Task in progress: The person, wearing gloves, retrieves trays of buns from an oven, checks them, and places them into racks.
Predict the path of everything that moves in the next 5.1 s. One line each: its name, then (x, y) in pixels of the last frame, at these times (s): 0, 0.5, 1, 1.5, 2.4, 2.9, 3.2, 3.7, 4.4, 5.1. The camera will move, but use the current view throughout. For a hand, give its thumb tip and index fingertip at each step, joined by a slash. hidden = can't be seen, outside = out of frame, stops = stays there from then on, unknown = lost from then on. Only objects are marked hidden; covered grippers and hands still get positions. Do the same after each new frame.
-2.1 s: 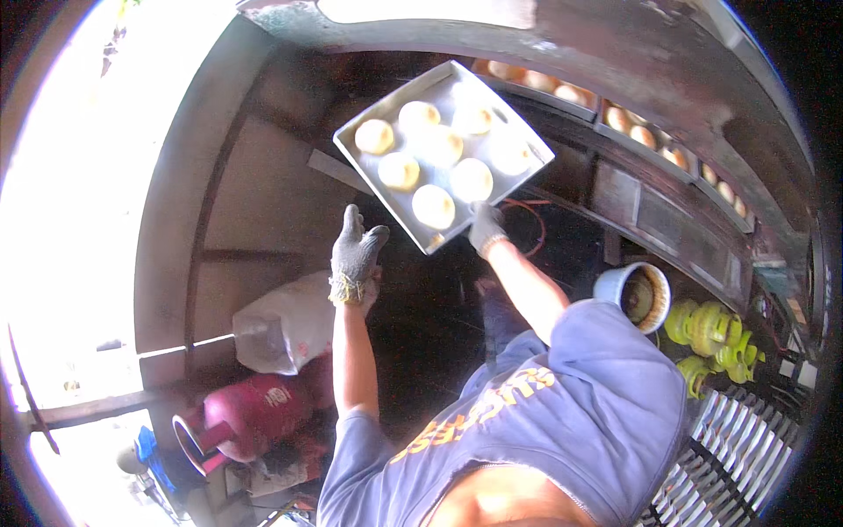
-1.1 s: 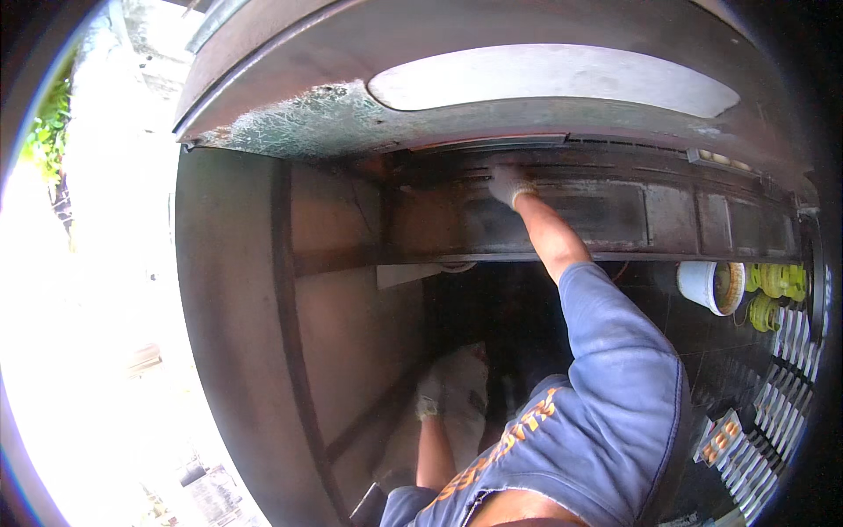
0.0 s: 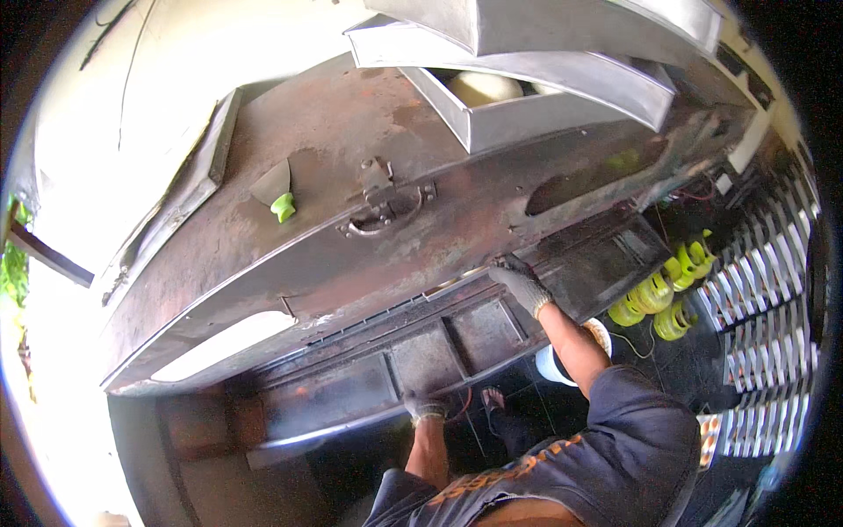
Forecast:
metal tray of nine golden buns: hidden hidden hidden hidden (302, 303) (302, 303) (302, 303) (311, 287) (237, 460) (221, 432)
green-edged metal oven door: (441, 353) (433, 306) (444, 339) (444, 339) (444, 339) hidden hidden hidden hidden hidden
large metal oven door with handle: (415, 257) (415, 257) (415, 257) (416, 237) (385, 325) (414, 334) stops
left hand: (403, 387)/(419, 373) (344, 335)/(367, 316) (431, 437)/(437, 433) outside outside/(442, 521) outside outside (320, 515)/(312, 507) (237, 501)/(227, 493) (359, 518)/(343, 516)
right hand: (488, 272)/(487, 265) (479, 261)/(476, 269) (569, 372)/(571, 374) (348, 214)/(346, 184) (464, 317)/(439, 309) (497, 375)/(477, 362) (442, 381)/(442, 359) (330, 280)/(342, 269) (338, 494)/(336, 488) (523, 325)/(528, 300)

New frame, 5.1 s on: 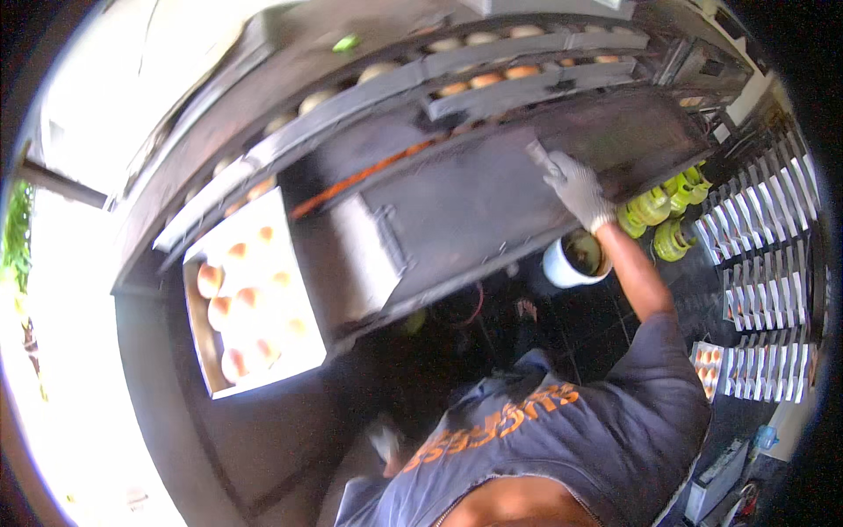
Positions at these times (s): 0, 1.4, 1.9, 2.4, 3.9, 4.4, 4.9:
metal tray of nine golden buns: (250, 296) (250, 296) (250, 296) (250, 296) (275, 337) (511, 210) (557, 81)
metal tray of seven golden buns: (597, 70) (597, 70) (632, 125) (531, 210) (184, 257) stops
left hand: (385, 410)/(367, 412) (577, 270)/(566, 257) (667, 207)/(653, 202) (439, 277)/(428, 261) (404, 435)/(381, 441) (451, 463)/(439, 459) (504, 143)/(453, 126)
right hand: (552, 176)/(555, 158) (631, 304)/(633, 302) (692, 258)/(691, 258) (620, 241)/(618, 220) (352, 299)/(346, 277) (562, 267)/(575, 239) (603, 151)/(598, 127)

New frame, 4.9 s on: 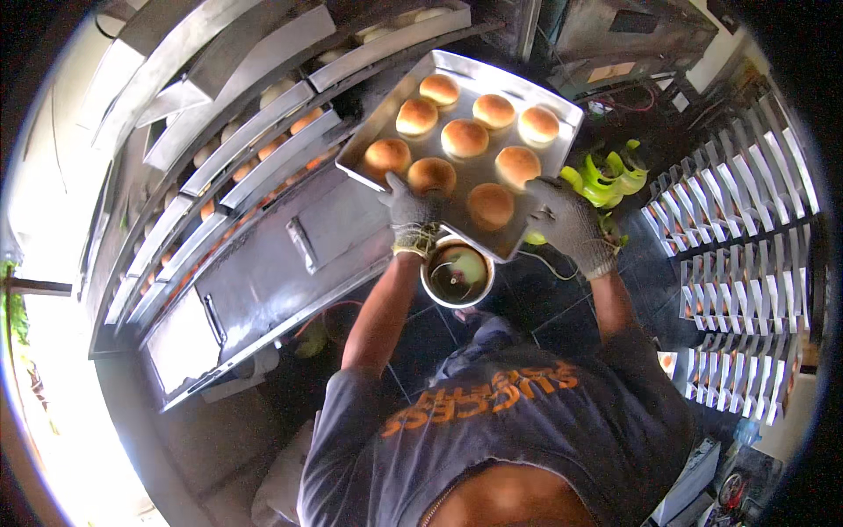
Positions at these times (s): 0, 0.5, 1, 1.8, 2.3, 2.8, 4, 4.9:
metal tray of nine golden buns: (464, 145) (408, 81) (387, 68) stops
metal tray of nine golden buns: (277, 155) (277, 155) (274, 153) (270, 243) (439, 136) (431, 131) stops
metal tray of nine golden buns: (142, 292) (142, 292) (142, 292) (142, 292) (142, 292) (142, 292) (151, 308) (175, 369)
left hand: (435, 194)/(389, 173) (398, 228)/(351, 211) (353, 346)/(325, 354) (258, 318)/(258, 310) (398, 192)/(390, 189) (334, 341)/(326, 326) (200, 428)/(202, 425) (185, 377)/(187, 365)
right hand: (524, 221)/(527, 193) (398, 112)/(420, 100) (327, 135)/(316, 107) (340, 275)/(357, 266) (523, 195)/(539, 178) (405, 322)/(403, 313) (164, 288)/(169, 280) (219, 397)/(214, 388)

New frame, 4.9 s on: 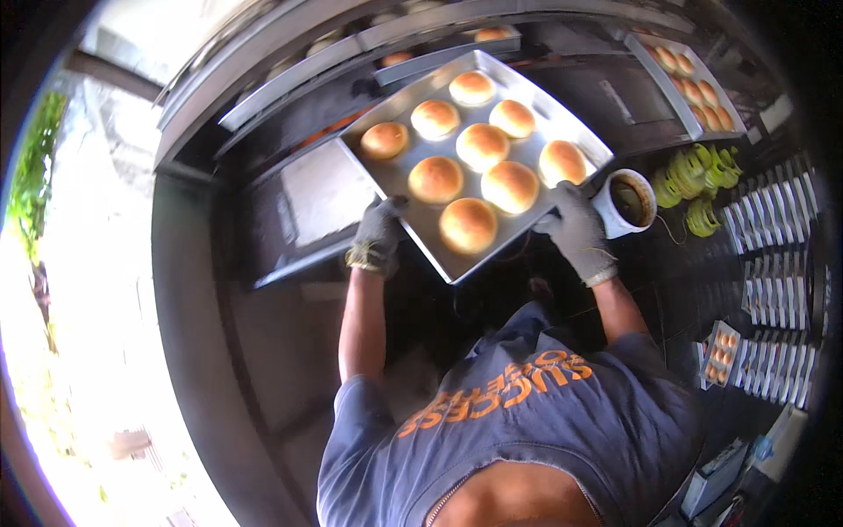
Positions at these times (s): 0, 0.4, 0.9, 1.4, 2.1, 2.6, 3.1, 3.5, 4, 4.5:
metal tray of nine golden buns: (686, 87) (686, 87) (686, 87) (686, 87) (703, 102) (691, 111) (659, 118) (539, 156) (357, 153) (326, 111)
metal tray of nine golden buns: (474, 158) (623, 104) (593, 50) (580, 39) stops
left hand: (404, 205)/(405, 190) (567, 116)/(564, 114) (557, 150)/(528, 133) (547, 210)/(523, 196) (726, 162)/(712, 137) (709, 143)/(698, 144) (613, 158)/(609, 156) (422, 191)/(422, 188) (306, 212)/(293, 200) (280, 320)/(269, 315)
right hand: (542, 223)/(552, 204) (661, 175)/(670, 167) (606, 72)/(616, 71) (607, 70)/(608, 61) (725, 213)/(723, 210) (736, 174)/(735, 162) (692, 169)/(691, 157) (623, 198)/(623, 176) (403, 193)/(422, 175) (335, 117)/(346, 104)

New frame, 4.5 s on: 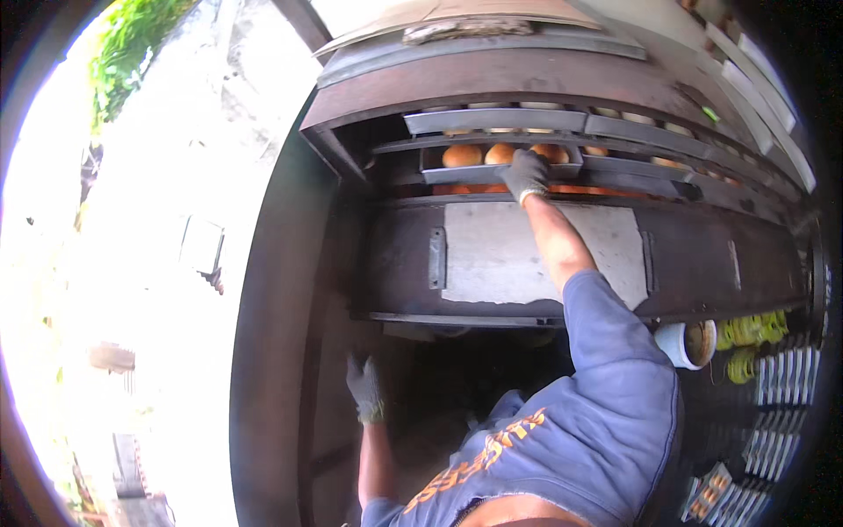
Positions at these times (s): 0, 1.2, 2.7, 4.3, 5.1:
metal tray of nine golden buns: (501, 158) (561, 168) hidden hidden hidden
green-edged metal oven door: hidden hidden (700, 232) (666, 275) (631, 274)
large metal oven door with handle: (678, 261) (678, 261) (699, 183) (689, 164) (689, 164)
left hand: (372, 359)/(358, 347) (617, 367)/(614, 356) (692, 197)/(685, 188) (640, 318)/(641, 316) (502, 420)/(498, 410)
right hand: (505, 167)/(518, 158) (733, 323)/(722, 327) (745, 206)/(745, 194) (715, 424)/(715, 429) (559, 271)/(557, 267)

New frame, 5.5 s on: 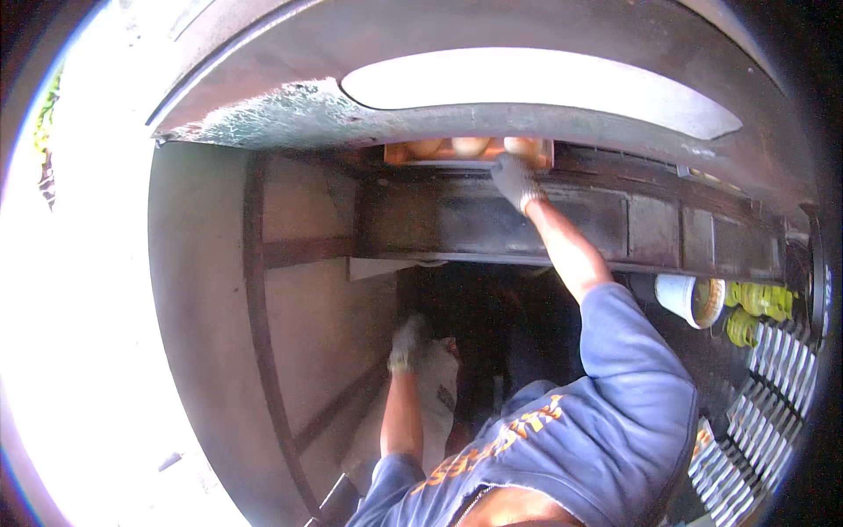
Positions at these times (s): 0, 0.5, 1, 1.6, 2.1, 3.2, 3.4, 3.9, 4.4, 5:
metal tray of eight pale buns: (469, 149) (454, 266) (484, 172) (485, 134) stops
metal tray of nine lightly browned buns: (621, 132) (621, 132) (621, 132) (621, 132) (621, 132) (638, 187) (635, 222) (652, 260) (614, 165) (626, 150)
left hand: (425, 323)/(421, 319) (417, 308)/(425, 302) (410, 254)/(409, 240) (419, 335)/(425, 334) (461, 395)/(458, 380) (605, 267)/(609, 263) (609, 288)/(602, 282) (583, 297)/(578, 276) (528, 368)/(522, 360) (550, 357)/(528, 346)
right hand: (494, 167)/(497, 165) (527, 298)/(539, 280) (510, 208)/(505, 199) (491, 175)/(494, 164) (548, 371)/(548, 360) (636, 248)/(636, 246) (647, 300)/(642, 288) (661, 306)/(652, 295) (622, 180)/(608, 184) (612, 279)/(609, 272)

